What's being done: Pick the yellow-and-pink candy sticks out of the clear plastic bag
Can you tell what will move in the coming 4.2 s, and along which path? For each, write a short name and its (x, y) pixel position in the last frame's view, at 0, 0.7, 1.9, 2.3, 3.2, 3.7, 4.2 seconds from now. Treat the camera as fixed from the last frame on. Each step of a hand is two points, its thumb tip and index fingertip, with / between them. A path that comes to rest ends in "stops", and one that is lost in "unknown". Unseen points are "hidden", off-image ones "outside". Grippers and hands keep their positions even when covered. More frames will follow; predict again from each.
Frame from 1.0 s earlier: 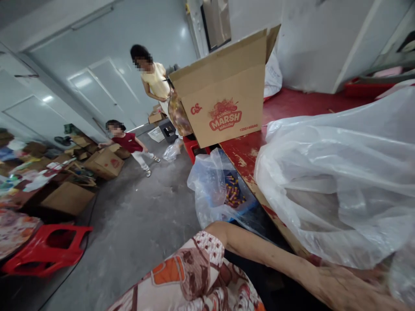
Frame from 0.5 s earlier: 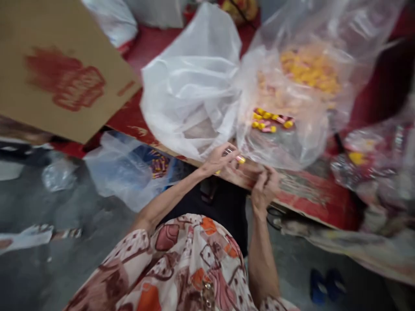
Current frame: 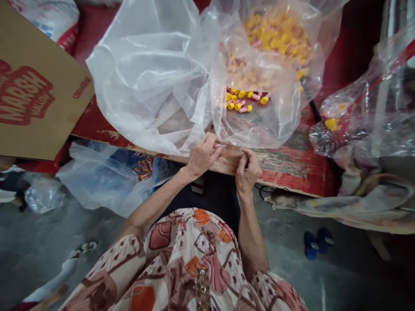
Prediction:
yellow-and-pink candy stick: hidden hidden (195, 168) (191, 159) (215, 171) (226, 186) (218, 180)
yellow-and-pink candy stick: (228, 149) (244, 150) (232, 163) (232, 161) (231, 164) (241, 172) (232, 167)
left hand: (221, 148)/(221, 147) (239, 155)/(239, 151) (193, 149)/(197, 149) (182, 136)/(186, 145) (226, 153)/(225, 156) (237, 167)/(235, 166) (231, 160)/(229, 161)
right hand: (245, 157)/(241, 152) (245, 157)/(243, 155) (242, 156)/(242, 154) (226, 161)/(227, 154) (238, 155)/(235, 152) (260, 144)/(242, 144) (275, 146)/(264, 143)

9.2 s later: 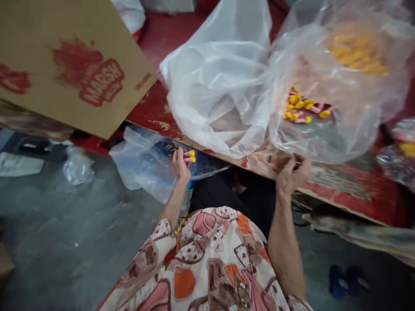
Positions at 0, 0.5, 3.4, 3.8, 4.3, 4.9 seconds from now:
left hand: (184, 144)/(185, 152) (218, 147)/(220, 143) unknown
right hand: (293, 157)/(289, 154) (290, 157)/(287, 155) (295, 127)/(293, 123) (296, 122)/(299, 115) (280, 137)/(283, 135) (308, 126)/(291, 132)

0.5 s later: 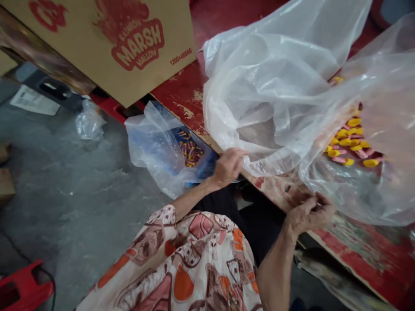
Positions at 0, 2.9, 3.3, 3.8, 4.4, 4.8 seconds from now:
right hand: (314, 196)/(311, 192) (332, 165)/(330, 160) (335, 161)/(343, 154) (316, 174)/(320, 173) (356, 174)/(330, 173) (327, 187)/(324, 179)

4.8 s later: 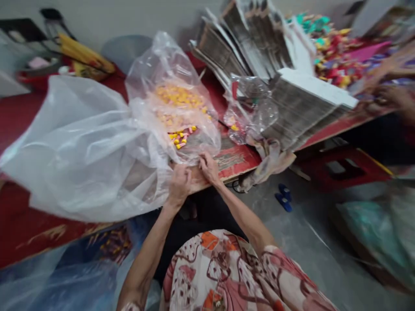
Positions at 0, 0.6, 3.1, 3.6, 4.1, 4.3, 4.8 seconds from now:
yellow-and-pink candy stick: hidden (183, 176) hidden (196, 192) (188, 188) (186, 187) (180, 183)
yellow-and-pink candy stick: hidden hidden (179, 162) (199, 174) (190, 174) (187, 172) (179, 167)
left hand: (190, 170)/(190, 167) (180, 167)/(179, 167) unknown
right hand: (201, 157)/(197, 155) (187, 135)/(185, 134) (179, 159)/(182, 162) (197, 145)/(190, 154) (206, 155)/(203, 153) (205, 155)/(201, 154) (188, 148)/(181, 136)

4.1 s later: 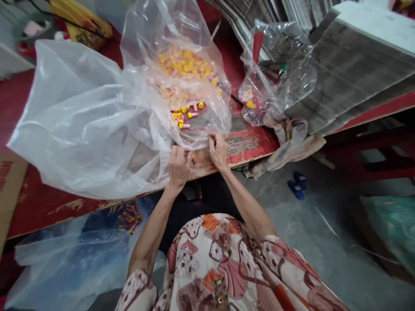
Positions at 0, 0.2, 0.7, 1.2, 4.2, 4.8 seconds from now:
yellow-and-pink candy stick: (189, 175) (187, 173) (181, 169) hidden hidden hidden
yellow-and-pink candy stick: (193, 160) (189, 158) (181, 152) hidden hidden hidden
yellow-and-pink candy stick: (184, 126) (184, 126) (184, 126) (198, 134) hidden hidden
yellow-and-pink candy stick: hidden hidden hidden hidden (199, 142) (181, 152)
left hand: (192, 151)/(189, 154) (197, 154)/(195, 158) (170, 143)/(175, 150) (196, 156)/(192, 158) unknown
right hand: (211, 139)/(208, 136) (210, 139)/(206, 137) (192, 130)/(183, 116) (195, 133)/(195, 133) (192, 144)/(196, 143) (184, 143)/(188, 148)

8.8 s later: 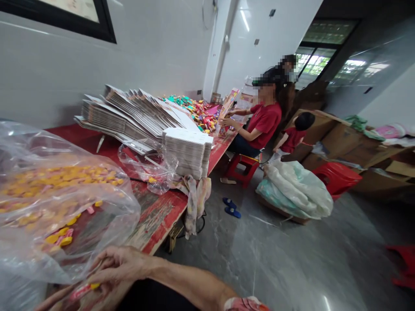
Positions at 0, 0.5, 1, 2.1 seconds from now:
yellow-and-pink candy stick: hidden (114, 297) hidden outside
yellow-and-pink candy stick: (86, 289) (111, 278) hidden outside
right hand: (87, 295)/(93, 270) (80, 250)/(81, 269) (126, 237)/(122, 238) (130, 237)/(129, 235)

